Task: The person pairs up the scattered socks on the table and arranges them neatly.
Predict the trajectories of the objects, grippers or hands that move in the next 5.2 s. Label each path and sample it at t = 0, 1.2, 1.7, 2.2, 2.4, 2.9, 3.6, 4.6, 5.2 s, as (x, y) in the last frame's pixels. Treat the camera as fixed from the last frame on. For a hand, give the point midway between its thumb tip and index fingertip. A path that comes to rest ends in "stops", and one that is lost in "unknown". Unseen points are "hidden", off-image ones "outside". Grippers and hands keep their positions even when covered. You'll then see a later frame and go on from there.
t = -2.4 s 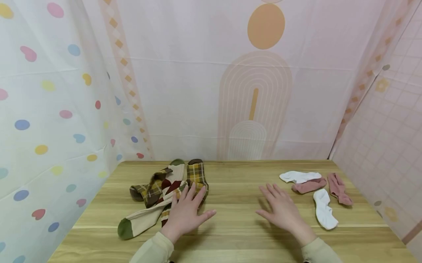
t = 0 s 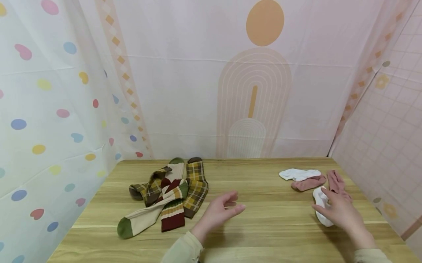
white ankle sock: (321, 205) (318, 205) (306, 204) (288, 205) (281, 204) (266, 205) stops
left hand: (231, 198) (244, 196) (245, 194) (245, 190) (244, 188) (238, 182) (241, 177) (244, 183) (246, 188)
right hand: (306, 196) (300, 205) (289, 207) (274, 207) (268, 208) (256, 209) (260, 200) (269, 204) (268, 209)

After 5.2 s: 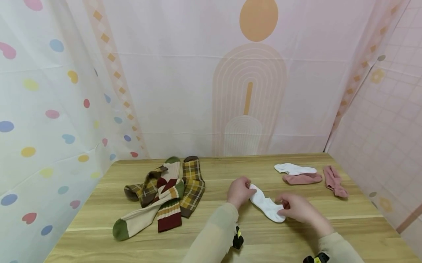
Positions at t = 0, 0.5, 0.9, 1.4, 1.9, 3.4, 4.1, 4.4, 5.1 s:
white ankle sock: (266, 205) (266, 203) (266, 200) (266, 191) (264, 184) (244, 177) (237, 182) (235, 188) (234, 190)
left hand: (243, 186) (241, 188) (240, 186) (239, 181) (233, 174) (214, 173) (209, 178) (206, 182) (204, 183)
right hand: (265, 207) (267, 207) (269, 198) (272, 188) (271, 186) (252, 172) (245, 178) (240, 183) (239, 183)

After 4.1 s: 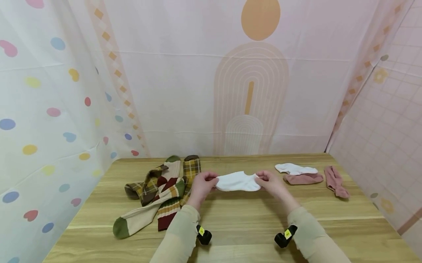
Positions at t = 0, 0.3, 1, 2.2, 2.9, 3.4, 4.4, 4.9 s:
white ankle sock: (237, 182) (236, 187) (234, 190) stops
left hand: (209, 177) (206, 182) (204, 183) (213, 177) (225, 183) (232, 185) (245, 189) (249, 191)
right hand: (245, 177) (240, 182) (240, 183) (250, 177) (258, 178) (264, 178) (279, 173) (289, 169)

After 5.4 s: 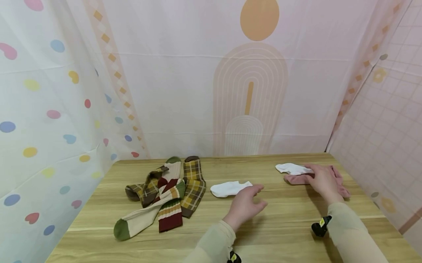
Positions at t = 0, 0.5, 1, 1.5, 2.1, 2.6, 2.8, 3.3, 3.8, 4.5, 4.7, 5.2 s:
white ankle sock: (295, 169) (295, 169) (295, 169) (295, 169) (294, 171) (290, 176) (286, 177) (280, 184) (277, 192) stops
left hand: (254, 193) (258, 197) (261, 199) (263, 200) (263, 198) (260, 195) (258, 193) (255, 192) (255, 193) (259, 195) stops
right hand: (294, 170) (295, 172) (295, 173) (298, 173) (293, 167) (286, 173) (280, 177) (269, 185) (266, 184) (272, 175) (272, 173) (271, 171)

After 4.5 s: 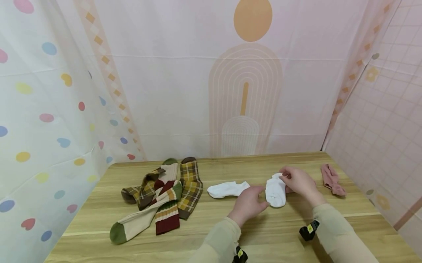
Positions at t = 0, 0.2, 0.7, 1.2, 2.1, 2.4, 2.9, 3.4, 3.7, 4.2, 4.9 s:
white ankle sock: (276, 191) (276, 191) (276, 191) (276, 191) (275, 191) (276, 191) (277, 190) (277, 187) (275, 184) (273, 179) (267, 175)
left hand: (256, 195) (256, 195) (257, 193) (258, 196) (262, 199) (262, 199) (262, 198) (260, 195) (257, 193) (248, 183) (238, 175)
right hand: (269, 175) (269, 172) (268, 171) (268, 172) (269, 176) (269, 176) (271, 176) (274, 170) (273, 168) (275, 166) (271, 163)

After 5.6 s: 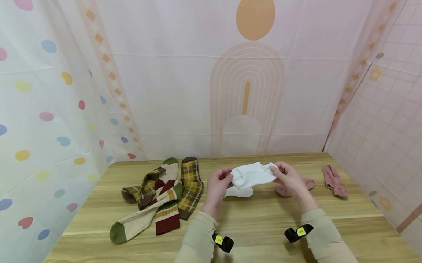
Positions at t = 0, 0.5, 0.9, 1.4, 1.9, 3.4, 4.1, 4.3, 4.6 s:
white ankle sock: (253, 175) (243, 177) (236, 181) (233, 186) (232, 188) (229, 188) (230, 190) (230, 187) (231, 182)
left hand: (224, 171) (214, 172) (209, 174) (205, 178) (203, 180) (217, 198) (218, 204) (218, 203) (219, 198)
right hand: (260, 168) (251, 174) (244, 180) (240, 184) (240, 185) (231, 196) (231, 203) (230, 202) (231, 195)

